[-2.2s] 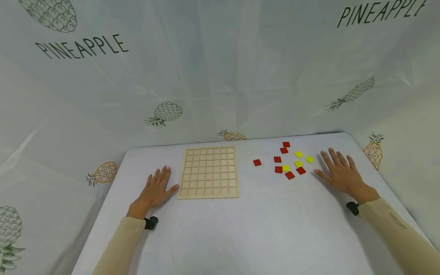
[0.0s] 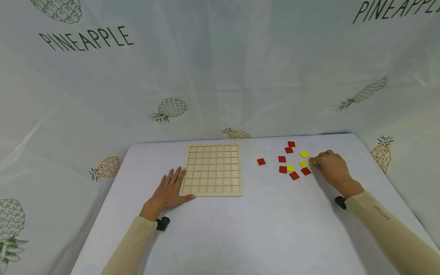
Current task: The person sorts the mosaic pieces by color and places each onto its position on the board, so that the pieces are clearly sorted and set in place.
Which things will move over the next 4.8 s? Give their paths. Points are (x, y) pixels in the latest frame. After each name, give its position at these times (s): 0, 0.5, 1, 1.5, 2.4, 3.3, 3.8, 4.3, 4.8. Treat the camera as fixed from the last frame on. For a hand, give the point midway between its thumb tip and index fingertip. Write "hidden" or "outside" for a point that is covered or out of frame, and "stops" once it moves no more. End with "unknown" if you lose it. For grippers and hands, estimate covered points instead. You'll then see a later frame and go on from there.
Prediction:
yellow square mosaic tile: (315, 161) (314, 161) (311, 158) (299, 155) (262, 157) (221, 162) (201, 164) (189, 167) (188, 168)
right hand: (318, 166) (318, 165) (316, 162) (303, 158) (266, 160) (223, 166) (202, 167) (190, 169) (187, 168)

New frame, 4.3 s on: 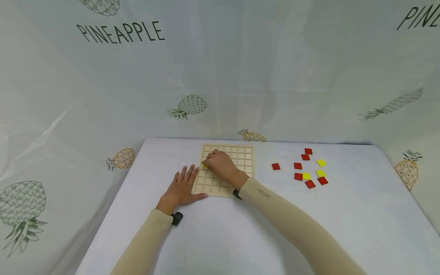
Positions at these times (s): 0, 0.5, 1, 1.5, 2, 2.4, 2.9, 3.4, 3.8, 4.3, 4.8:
right hand: (205, 167) (202, 167) (201, 167) (205, 170) (213, 175) (226, 175) (254, 174) (284, 177) (303, 178) (309, 178) (309, 180)

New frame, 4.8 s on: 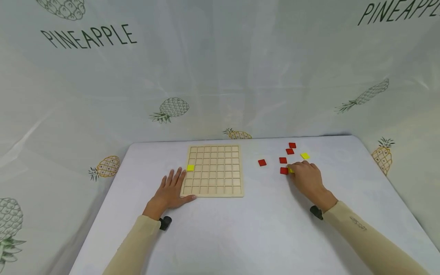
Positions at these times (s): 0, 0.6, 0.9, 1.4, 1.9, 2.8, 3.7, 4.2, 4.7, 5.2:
yellow square mosaic tile: (291, 170) (290, 169) (290, 168) (273, 163) (250, 163) (211, 166) (196, 166) stops
right hand: (293, 173) (294, 174) (295, 172) (277, 166) (252, 165) (213, 169) (198, 168) (196, 169) (201, 173) (219, 169)

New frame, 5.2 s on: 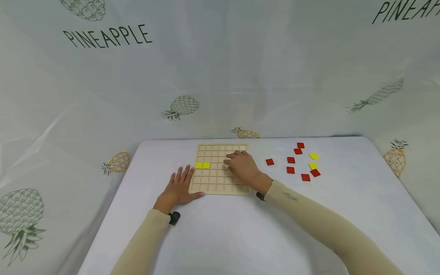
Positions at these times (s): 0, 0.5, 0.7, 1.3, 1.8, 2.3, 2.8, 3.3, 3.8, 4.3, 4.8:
yellow square mosaic tile: (313, 166) (313, 166) (313, 166) hidden hidden (312, 165) (311, 166) (307, 166) (291, 161) (260, 159) (236, 160)
right hand: (227, 167) (257, 166) (268, 167) (292, 167) (309, 168) (314, 170) (315, 170) (313, 171) (297, 165) (262, 162) (239, 164)

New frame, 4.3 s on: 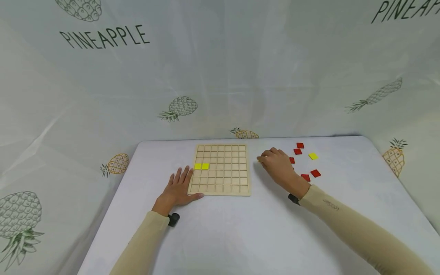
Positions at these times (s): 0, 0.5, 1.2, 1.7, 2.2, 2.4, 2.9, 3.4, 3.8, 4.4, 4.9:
yellow square mosaic tile: (260, 160) (235, 161) (215, 162) (211, 165) stops
right hand: (262, 163) (238, 164) (216, 166) (213, 167) (211, 167) (211, 167) (218, 172) (243, 169) (269, 165) (296, 163) (313, 159)

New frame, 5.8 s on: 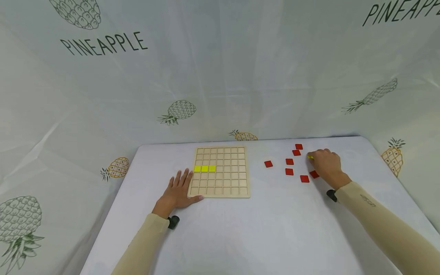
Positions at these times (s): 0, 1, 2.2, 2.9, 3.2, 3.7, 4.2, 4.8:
yellow square mosaic tile: (311, 157) (301, 156) (247, 164) (222, 166) (219, 167) stops
right hand: (315, 160) (305, 160) (250, 168) (224, 169) (220, 170) (220, 170) (219, 171) (222, 174)

